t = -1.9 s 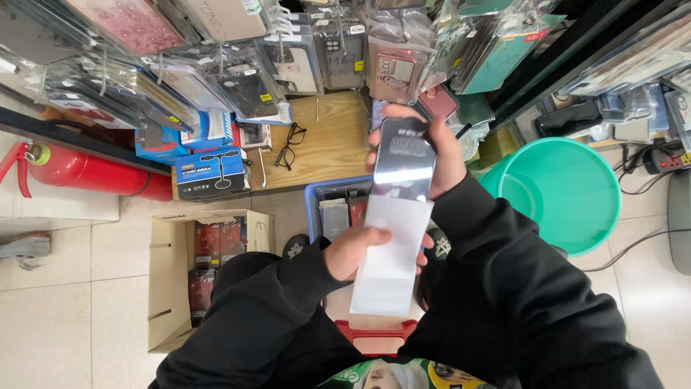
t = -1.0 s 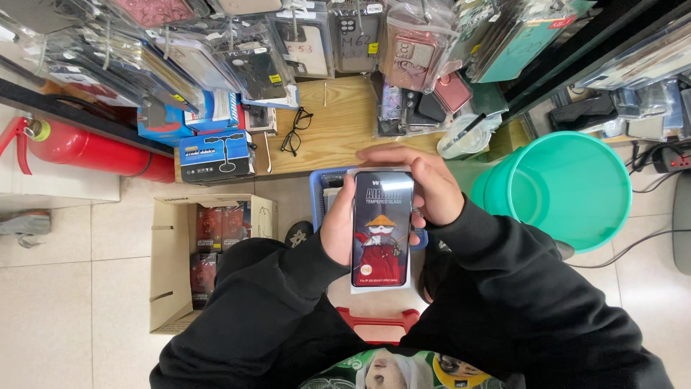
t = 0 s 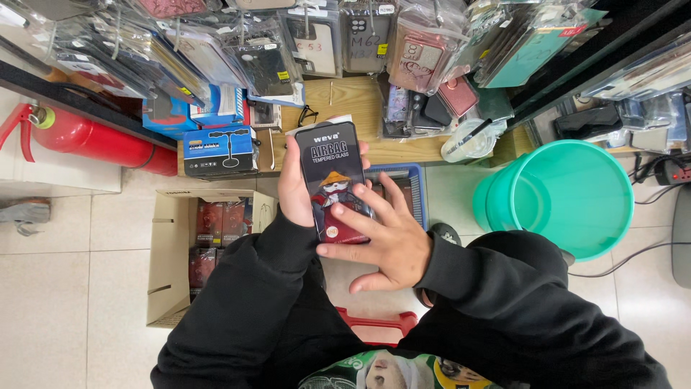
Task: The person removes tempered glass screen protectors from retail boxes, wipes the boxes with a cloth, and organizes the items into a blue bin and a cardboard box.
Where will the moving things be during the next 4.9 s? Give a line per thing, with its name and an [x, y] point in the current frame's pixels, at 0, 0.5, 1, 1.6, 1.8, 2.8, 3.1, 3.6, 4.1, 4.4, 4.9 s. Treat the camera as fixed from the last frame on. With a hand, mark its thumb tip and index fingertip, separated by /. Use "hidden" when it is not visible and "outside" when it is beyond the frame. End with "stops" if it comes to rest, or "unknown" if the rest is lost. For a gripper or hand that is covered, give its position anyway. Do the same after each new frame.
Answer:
tempered glass protector with cartoon backing: [336, 184] [360, 209] [376, 227] [358, 206] [368, 220] [372, 215] [369, 214] [342, 191] [311, 170] [313, 164] [317, 173]
white translucent sleeve: [333, 178] [359, 209] [370, 221] [359, 208] [366, 220] [374, 219] [371, 216] [346, 198] [318, 180] stops
left hand: [287, 133]/[362, 140] [319, 146]/[386, 152] [346, 178]/[399, 173] [318, 153]/[369, 142] [338, 163]/[380, 155] [343, 173]/[387, 164] [339, 164]/[385, 156] [307, 147]/[364, 146] [270, 134]/[303, 115] [259, 134]/[281, 103] [263, 138]/[298, 106]
right hand: [354, 297]/[321, 253] [370, 263]/[341, 223] [408, 216]/[387, 159] [358, 272]/[330, 232] [372, 251]/[347, 205] [399, 206]/[394, 143] [405, 218]/[395, 145] [386, 241]/[367, 176] [387, 263]/[360, 203] [384, 272]/[356, 218] [383, 272]/[354, 226]

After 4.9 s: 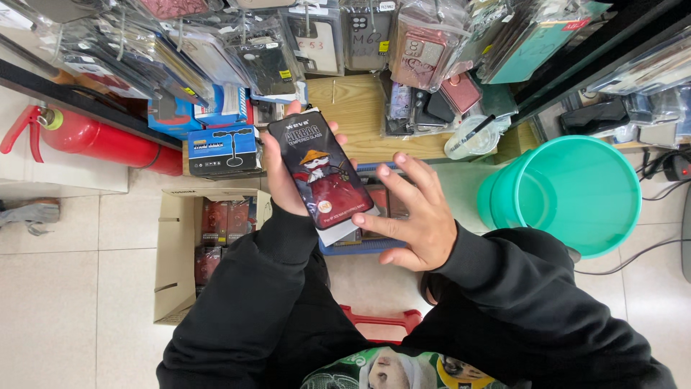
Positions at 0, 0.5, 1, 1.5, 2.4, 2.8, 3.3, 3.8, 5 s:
tempered glass protector with cartoon backing: [318, 170] [313, 168] [326, 170] [359, 183] [384, 185] [395, 181] [409, 195] [442, 186] [454, 145]
white translucent sleeve: [322, 182] [320, 184] [328, 184] [338, 194] [371, 191] [378, 188] [370, 179] [362, 177] [370, 175]
left hand: [264, 135]/[299, 104] [258, 135]/[300, 105] [275, 135]/[304, 107] [343, 166]/[339, 122] [410, 218]/[378, 131] [414, 211]/[389, 140] [370, 185]/[370, 133] [361, 156]/[350, 186] [362, 163]/[374, 165]
right hand: [384, 267]/[355, 222] [391, 258]/[366, 206] [383, 271]/[355, 228] [384, 263]/[354, 229] [416, 223]/[385, 179] [394, 213]/[407, 133] [442, 167]/[409, 129] [499, 155]/[423, 126] [526, 115]/[498, 99]

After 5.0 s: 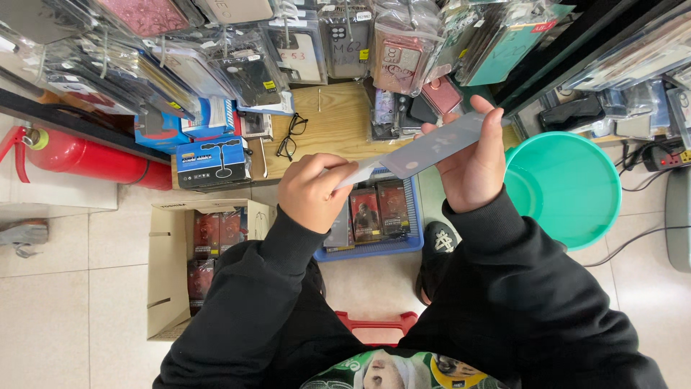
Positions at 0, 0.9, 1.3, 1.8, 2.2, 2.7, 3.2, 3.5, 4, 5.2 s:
tempered glass protector with cartoon backing: [434, 146] [371, 194] [365, 206] [341, 196] [353, 184] [375, 205] [372, 223] [365, 214] [329, 179] [338, 222]
white translucent sleeve: [354, 178] [367, 196] [365, 204] [341, 196] [353, 184] [375, 205] [372, 223] [365, 214] [329, 179] [338, 222]
left hand: [346, 167]/[357, 169] [368, 182]/[360, 191] [370, 177]/[363, 189] [302, 149]/[307, 178] [332, 162]/[339, 168] [367, 176]/[360, 189] [363, 176]/[350, 202] [357, 160]/[345, 191] [291, 115]/[313, 132] [306, 131]/[291, 152]
right hand: [498, 114]/[473, 100] [374, 191]/[375, 154] [372, 189]/[375, 163] [338, 245]/[341, 256] [338, 236]/[343, 245] [394, 165]/[391, 187] [384, 174]/[396, 195] [386, 167]/[384, 187] [347, 199]/[351, 215] [351, 234]/[354, 238]

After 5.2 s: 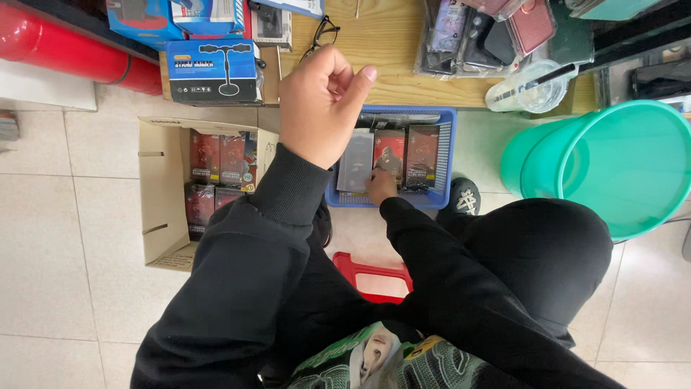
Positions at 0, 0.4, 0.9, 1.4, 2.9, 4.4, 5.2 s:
tempered glass protector with cartoon backing: [355, 162] [355, 160] [355, 154] [355, 147] [547, 78] [522, 132] [679, 104]
white translucent sleeve: [355, 162] [355, 160] [355, 154] [355, 147] [547, 78] [522, 132] [679, 104]
second screen protector in white sleeve: hidden hidden hidden hidden [441, 95] [435, 130] [578, 67]
holographic Airbag retail box: hidden hidden hidden [348, 163] [405, 100] [422, 180] [420, 179]
left hand: [371, 66]/[344, 94] [366, 75]/[352, 93] [367, 89]/[357, 100] [353, 76]/[341, 82] [428, 139]/[384, 56] [425, 169]/[427, 129] [419, 167]/[417, 130]
right hand: [368, 178]/[370, 183] [353, 177]/[367, 163] [340, 175]/[364, 155] [341, 172]/[367, 141] [516, 109]/[503, 106] [520, 152]/[516, 143] [604, 111]/[636, 91]

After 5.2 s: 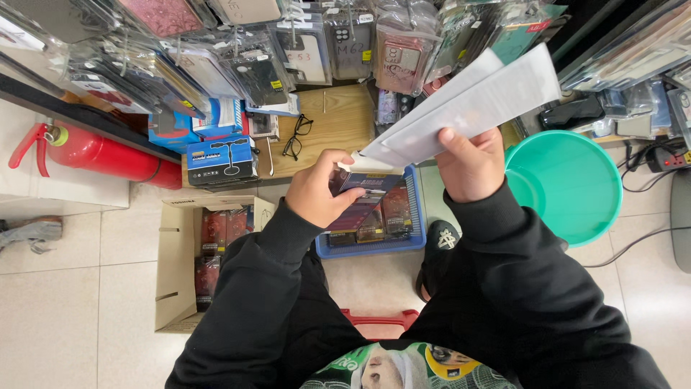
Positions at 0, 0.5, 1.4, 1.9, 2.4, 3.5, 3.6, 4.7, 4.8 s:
tempered glass protector with cartoon backing: [475, 110] [430, 141] hidden hidden hidden hidden hidden hidden hidden
white translucent sleeve: [475, 110] [430, 141] hidden hidden hidden hidden hidden hidden hidden
second screen protector in white sleeve: [434, 106] [387, 144] hidden hidden hidden hidden hidden hidden hidden
holographic Airbag retail box: [360, 197] [362, 197] [363, 186] [361, 205] [368, 209] [368, 181] [364, 176] [233, 195] [169, 216]
left hand: [359, 189]/[347, 161] [363, 189]/[354, 154] [352, 178]/[327, 133] [352, 181]/[329, 154] [362, 185]/[357, 166] [375, 175]/[349, 131] [392, 191]/[356, 132] [279, 227]/[251, 201] [207, 240]/[182, 223]
right hand: [441, 123]/[452, 108] [397, 164]/[405, 147] [398, 163]/[420, 143] [397, 171]/[415, 146] [393, 164]/[394, 161] [389, 165]/[396, 145] [384, 171]/[393, 144] [370, 219]/[353, 204] [383, 230]/[369, 213]

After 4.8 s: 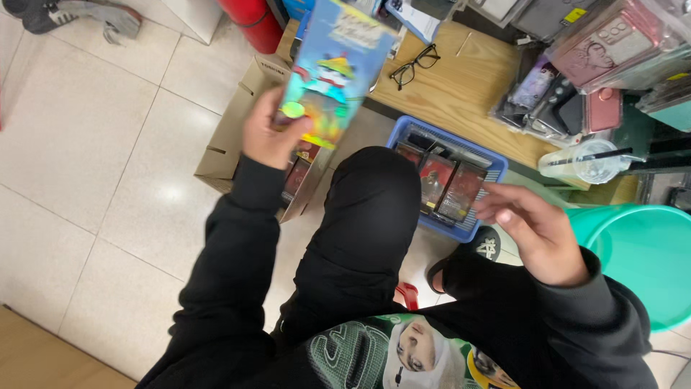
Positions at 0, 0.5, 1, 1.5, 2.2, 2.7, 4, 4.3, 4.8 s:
holographic Airbag retail box: [333, 73] [286, 133] [298, 128] [299, 128] [307, 111] stops
red and black retail box: [433, 184] [433, 184] [433, 184] [433, 184] [433, 184] [433, 184] [433, 184] [433, 173] [450, 134]
left hand: [311, 120]/[294, 89] [274, 144]/[264, 143] [290, 140]/[282, 133] [303, 156]/[277, 143] [307, 170]/[309, 155] [318, 107]/[314, 92] [487, 171]/[484, 154] [488, 177]/[483, 159] [485, 108]/[472, 72]
right hand: [500, 214]/[489, 188] [506, 233]/[495, 211] [477, 225]/[473, 201] [472, 225]/[469, 198] [484, 234]/[487, 211] [506, 200]/[512, 187] [426, 186]/[445, 176] [418, 183]/[435, 174] [430, 154]/[465, 127]

